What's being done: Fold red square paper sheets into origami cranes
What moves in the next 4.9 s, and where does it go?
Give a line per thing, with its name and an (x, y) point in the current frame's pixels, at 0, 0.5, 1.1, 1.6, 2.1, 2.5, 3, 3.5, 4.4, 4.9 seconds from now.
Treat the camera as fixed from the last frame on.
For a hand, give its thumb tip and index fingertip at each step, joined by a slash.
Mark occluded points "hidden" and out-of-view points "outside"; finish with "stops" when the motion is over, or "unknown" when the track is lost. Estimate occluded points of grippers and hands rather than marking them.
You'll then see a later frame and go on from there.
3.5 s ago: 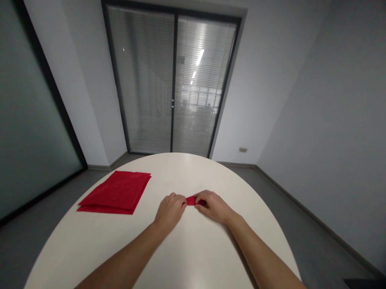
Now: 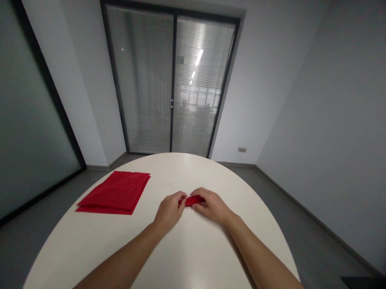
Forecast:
partly folded red origami crane: (192, 201) (193, 205) (192, 209) (192, 209) (192, 207) (192, 207) (191, 197) (191, 195) (192, 200) (192, 202)
left hand: (183, 200)/(187, 199) (187, 204)/(190, 203) (185, 206)/(191, 206) (186, 206)/(191, 206) (187, 207)/(191, 207) (187, 208)/(190, 211) (189, 209)/(192, 205) (185, 213)/(189, 199) (185, 209)/(192, 211) (182, 207)/(191, 207)
right hand: (195, 206)/(191, 197) (198, 202)/(195, 199) (197, 205)/(192, 204) (198, 206)/(195, 205) (197, 207)/(192, 206) (199, 210)/(194, 210) (196, 206)/(187, 204) (190, 206)/(194, 191) (197, 205)/(190, 194) (196, 205)/(189, 200)

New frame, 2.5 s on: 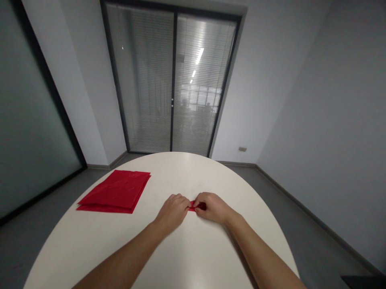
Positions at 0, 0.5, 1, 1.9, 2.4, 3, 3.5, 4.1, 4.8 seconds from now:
partly folded red origami crane: (192, 206) (191, 197) (191, 194) (192, 199) (192, 201) (190, 202) (192, 204) stops
left hand: (187, 207)/(190, 210) (189, 208)/(192, 205) (185, 212)/(189, 198) (185, 209)/(192, 211) (182, 206)/(191, 206) (186, 206)/(187, 204) (187, 207)/(190, 198) (186, 211)/(189, 207) (184, 202)/(187, 201)
right hand: (199, 209)/(195, 209) (196, 205)/(188, 203) (190, 205)/(195, 190) (197, 204)/(191, 193) (197, 204)/(189, 199) (196, 210)/(191, 206) (204, 208)/(189, 201) (198, 205)/(191, 205) (194, 199)/(193, 201)

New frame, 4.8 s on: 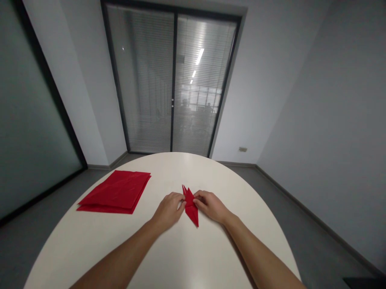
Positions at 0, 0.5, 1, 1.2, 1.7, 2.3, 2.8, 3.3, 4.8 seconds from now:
partly folded red origami crane: (191, 206) (190, 206) (190, 206) (190, 206) (190, 205) (189, 206) (188, 202) (188, 199) (188, 197)
left hand: (184, 203)/(187, 202) (183, 201)/(186, 189) (184, 201)/(188, 194) (184, 200)/(188, 198) (185, 201)/(187, 200) (183, 201)/(185, 195) (185, 204)/(191, 200) (186, 207)/(189, 196) (184, 204)/(187, 203)
right hand: (195, 200)/(193, 202) (193, 197)/(191, 193) (193, 196)/(189, 190) (191, 196)/(187, 196) (191, 199)/(187, 199) (191, 201)/(185, 198) (192, 201)/(185, 195) (191, 204)/(184, 196) (191, 203)/(188, 201)

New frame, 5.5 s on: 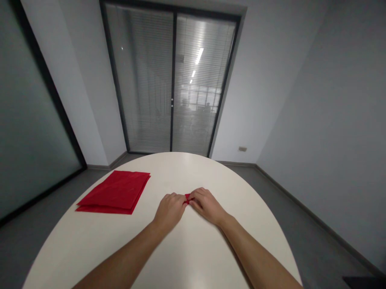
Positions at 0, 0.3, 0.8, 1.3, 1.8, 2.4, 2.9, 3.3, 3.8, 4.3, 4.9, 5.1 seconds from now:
partly folded red origami crane: (188, 197) (190, 201) (191, 198) (191, 199) (191, 206) (192, 209) (192, 208) (191, 204) (190, 198) stops
left hand: (185, 202)/(186, 203) (182, 199)/(186, 200) (186, 198)/(187, 198) (190, 195)/(189, 194) (183, 202)/(192, 199) (183, 205)/(194, 202) (184, 206)/(190, 203) (184, 209)/(191, 203) (185, 201)/(187, 199) (185, 202)/(187, 190) (187, 202)/(191, 201) (188, 203)/(193, 201)
right hand: (191, 202)/(189, 201) (192, 204)/(190, 197) (196, 198)/(195, 196) (195, 191)/(194, 189) (192, 196)/(191, 196) (198, 205)/(190, 204) (201, 210)/(192, 205) (198, 207)/(192, 206) (195, 202)/(195, 206) (194, 200)/(195, 204) (193, 201)/(184, 197) (193, 201)/(185, 193)

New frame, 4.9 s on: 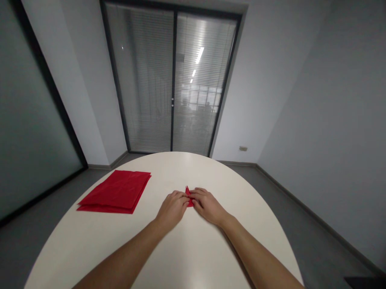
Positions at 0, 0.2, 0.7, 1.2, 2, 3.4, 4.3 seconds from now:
left hand: (188, 202)/(192, 201) (189, 203)/(193, 201) (189, 204)/(194, 204) (189, 205)/(193, 205) (185, 203)/(185, 191) (183, 198)/(187, 197) (189, 205)/(190, 205)
right hand: (194, 201)/(185, 197) (194, 201)/(186, 193) (194, 202)/(188, 192) (194, 202)/(191, 190) (193, 205)/(191, 188) (194, 200)/(190, 196) (197, 205)/(187, 200)

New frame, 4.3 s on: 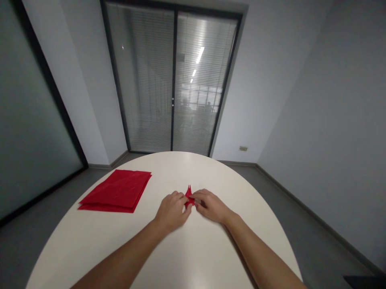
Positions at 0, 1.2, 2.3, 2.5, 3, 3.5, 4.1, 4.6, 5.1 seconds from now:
left hand: (190, 204)/(190, 204) (187, 204)/(188, 200) (187, 196)/(185, 188) (187, 195)/(185, 191) (184, 194)/(184, 194) (185, 196)/(186, 193) (187, 196)/(188, 194) (188, 194)/(190, 194) (184, 199)/(189, 196)
right hand: (197, 204)/(187, 199) (193, 202)/(191, 200) (195, 192)/(198, 186) (193, 193)/(196, 190) (193, 200)/(189, 198) (196, 198)/(191, 198) (192, 199)/(192, 194) (194, 197)/(192, 193) (194, 197)/(193, 197)

